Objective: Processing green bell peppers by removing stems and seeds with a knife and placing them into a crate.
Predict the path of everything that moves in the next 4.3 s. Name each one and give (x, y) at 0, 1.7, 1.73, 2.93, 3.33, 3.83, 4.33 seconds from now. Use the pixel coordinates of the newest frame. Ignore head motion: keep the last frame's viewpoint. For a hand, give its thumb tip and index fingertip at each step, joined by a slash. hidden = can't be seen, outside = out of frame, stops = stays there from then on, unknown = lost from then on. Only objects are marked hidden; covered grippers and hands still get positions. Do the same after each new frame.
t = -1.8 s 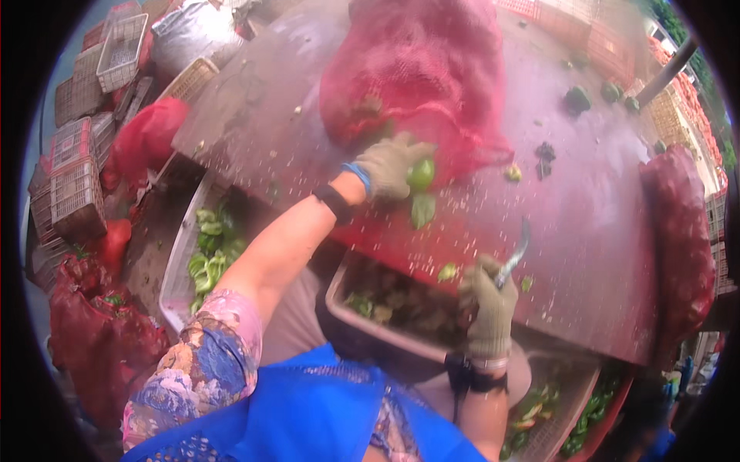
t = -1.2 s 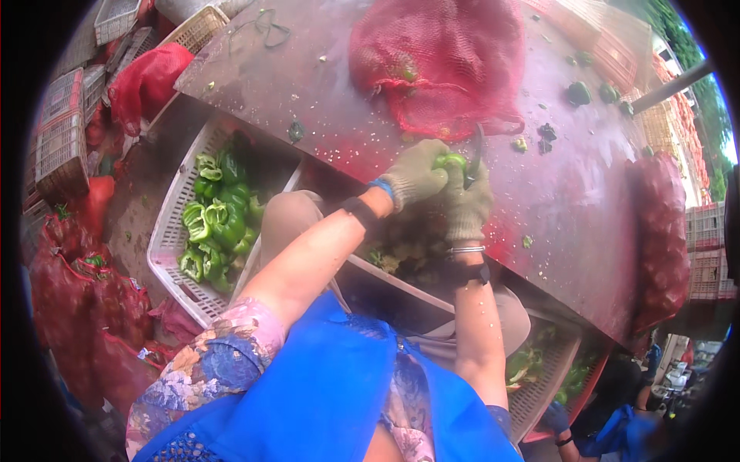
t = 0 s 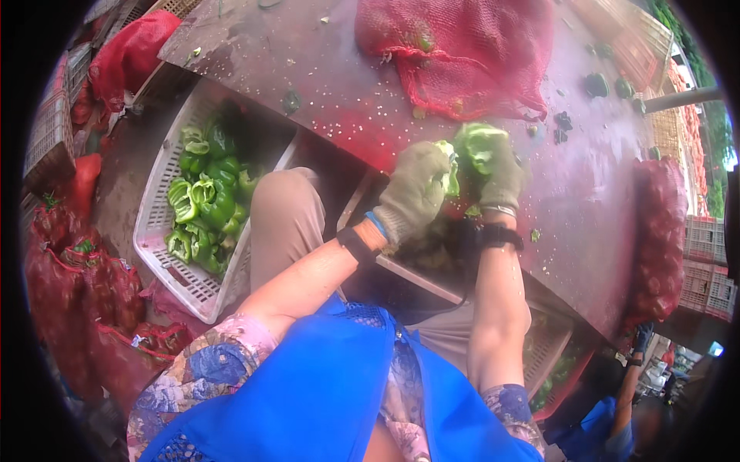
curved knife: hidden (478, 215) (477, 213) (452, 190) (448, 196) (433, 206) (458, 210)
pile of cut green peppers: (208, 199) (209, 191) (206, 192) (218, 211) (228, 203) (231, 207) (223, 203)
left hand: (436, 180)/(448, 169) (255, 158)/(221, 143) (253, 156)/(216, 144) (247, 224)/(240, 225) (216, 183)/(200, 175) (197, 196)/(186, 186) (278, 145)/(262, 128)
right hand: (501, 134)/(501, 143) (446, 226)/(451, 229) (447, 228)/(452, 230) (425, 206)/(428, 211) (420, 214)/(425, 219) (416, 222)/(421, 219) (434, 227)/(439, 229)

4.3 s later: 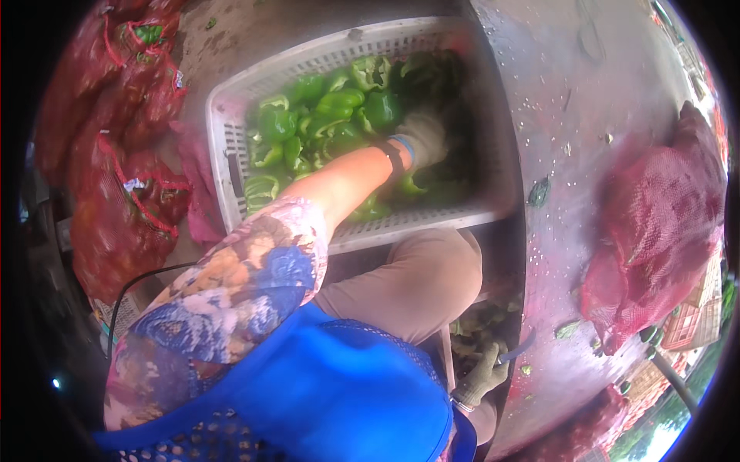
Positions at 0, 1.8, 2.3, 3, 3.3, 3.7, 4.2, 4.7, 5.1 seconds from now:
curved knife: (517, 350) (517, 364) (521, 352) (519, 361) (523, 372) (519, 379) (488, 340) (492, 349) (497, 354)
pile of cut green peppers: (345, 133) (352, 144) (334, 147) (335, 146) (343, 142) (335, 149) (347, 137) (342, 144) (343, 146)
left hand: (450, 144)/(449, 111) (410, 94)/(397, 93) (300, 126)/(293, 116) (287, 204)/(281, 198) (290, 200)/(287, 197) (334, 200)/(328, 180) (340, 193)/(343, 185) (376, 111)/(366, 94) (380, 95)/(375, 70)
right hand: (494, 346)/(492, 344) (495, 340)/(494, 334) (499, 342)/(499, 340) (495, 353)/(499, 346) (497, 363)/(501, 355) (494, 369)/(497, 360) (466, 343)/(467, 345) (468, 354)/(472, 349) (474, 357)/(481, 353)

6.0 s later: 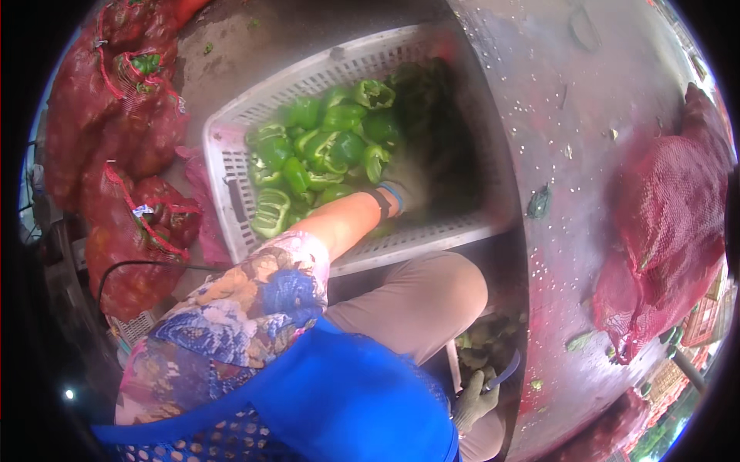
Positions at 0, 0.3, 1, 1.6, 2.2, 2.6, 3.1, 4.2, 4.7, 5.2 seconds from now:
curved knife: (503, 374) (506, 365) (509, 351) (499, 356) (542, 396) (547, 408) (536, 430) (537, 432) (538, 424) (556, 379)
red mesh sack of peppers: (661, 225) (661, 225) (661, 225) (661, 225) (661, 225) (672, 220) (665, 236) (650, 202) (666, 217) (658, 262)
pile of cut green peppers: (333, 156) (329, 154) (330, 172) (318, 162) (337, 199) stops
left hand: (443, 186)/(450, 148) (431, 163)/(433, 134) (339, 140)/(327, 106) (343, 203)/(344, 162) (508, 208)/(511, 180) (629, 270)/(635, 255) (638, 256)/(632, 236) (636, 220)/(637, 211) (622, 226)/(627, 219) (569, 324)/(590, 291)
right hand: (478, 372)/(483, 366) (479, 369)/(487, 362) (483, 355)/(490, 350) (478, 365)/(487, 359) (521, 390)/(524, 392) (531, 402)/(542, 392) (523, 418)/(537, 407) (525, 415)/(535, 404) (525, 413)/(536, 406) (530, 385)/(538, 374)

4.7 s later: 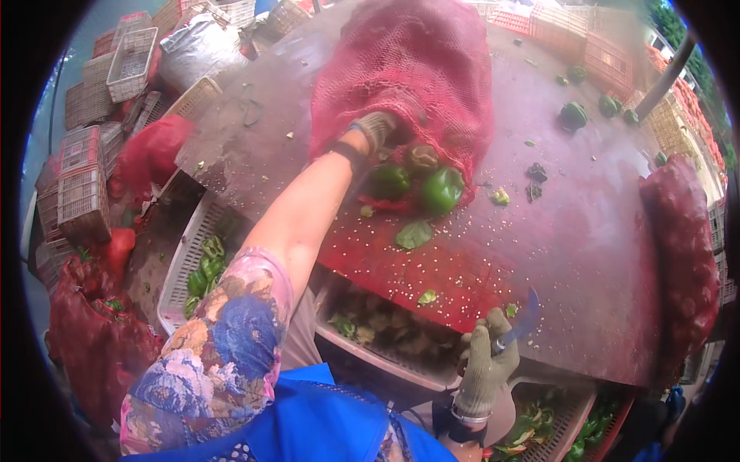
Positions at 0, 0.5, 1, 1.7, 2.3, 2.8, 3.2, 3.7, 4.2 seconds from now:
curved knife: (520, 323) (455, 275) (414, 272) (447, 300) (454, 194) (436, 203) (424, 212) (407, 225) (422, 275)
green bell pepper: hidden (391, 228) (389, 236) (393, 238) (401, 236) (402, 236) (379, 240) (382, 249) (371, 273)
red mesh sack of peppers: (407, 92) (396, 116) stops
left hand: (394, 143)/(399, 136) (384, 235)/(381, 202) (394, 259)/(372, 209) (390, 260)/(378, 219) (388, 267)/(388, 254) (389, 256)/(373, 229) (375, 240)/(362, 222) (371, 256)/(363, 240) (363, 270)/(382, 250)
right hand: (477, 331)/(489, 314) (430, 305)/(442, 292) (400, 302)/(416, 292) (420, 320)/(435, 318) (422, 202)/(445, 211) (414, 239)/(440, 223) (418, 233)/(417, 231) (378, 251)/(394, 238) (389, 271)/(391, 266)

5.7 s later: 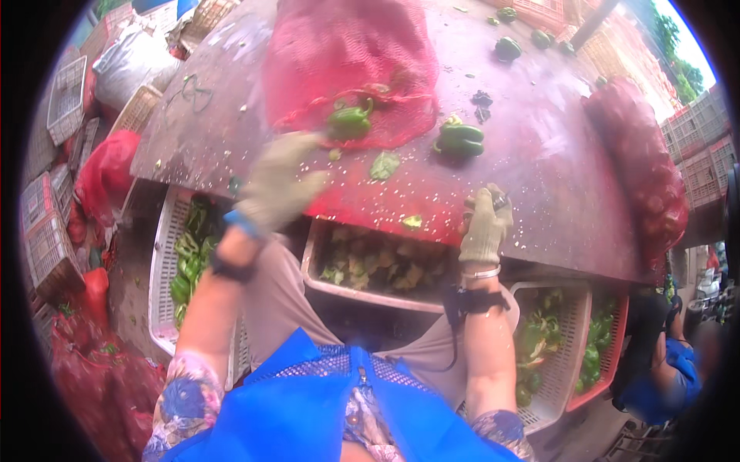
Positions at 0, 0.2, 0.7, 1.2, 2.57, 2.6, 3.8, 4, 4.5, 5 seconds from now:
curved knife: (499, 202) (522, 197) (462, 180) (397, 152) (461, 134) (452, 125) (395, 183) (389, 184) (414, 178) (353, 189)
green bell pepper: (460, 141) (461, 145) (396, 160) (380, 172) (422, 158) (413, 159) (350, 199) (355, 201) (334, 216) (344, 226)
left hand: (318, 175)/(313, 140) (459, 147)/(469, 124) (398, 179)/(395, 140) (378, 191)/(359, 142) (232, 164)/(222, 149) (223, 173)/(211, 157) (341, 202)/(340, 183) (343, 207)/(339, 188) (318, 231)/(328, 214) (329, 247)/(322, 205)
right hand: (476, 191)/(480, 185) (488, 194)/(492, 190) (434, 206)/(438, 203) (373, 185)/(395, 162) (433, 146)/(418, 139) (421, 145)/(407, 138) (365, 205)/(355, 209) (356, 206)/(357, 210) (377, 208)/(380, 195) (330, 240)/(329, 215)

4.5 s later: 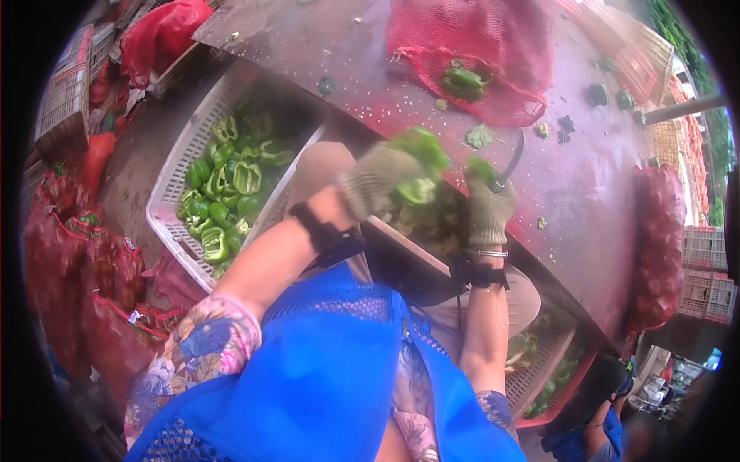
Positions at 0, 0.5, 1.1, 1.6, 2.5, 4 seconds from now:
curved knife: (511, 164) (477, 148) (450, 173) (484, 184) hidden (527, 187)
green bell pepper: (421, 162) (441, 176) (422, 168) (436, 167) hidden hidden
green bell pepper: (464, 83) (464, 83) (464, 83) (464, 83) (464, 83) (475, 189)
left hand: (414, 169)/(429, 157) (432, 188)/(444, 147) (426, 159)/(432, 158) (438, 157)/(445, 162) (299, 116)/(289, 96) (474, 208)/(477, 165)
right hand: (467, 173)/(473, 163) (434, 183)/(438, 159) (418, 185)/(424, 176) (429, 192)/(431, 188) (460, 210)/(469, 207) (482, 200)/(484, 176)

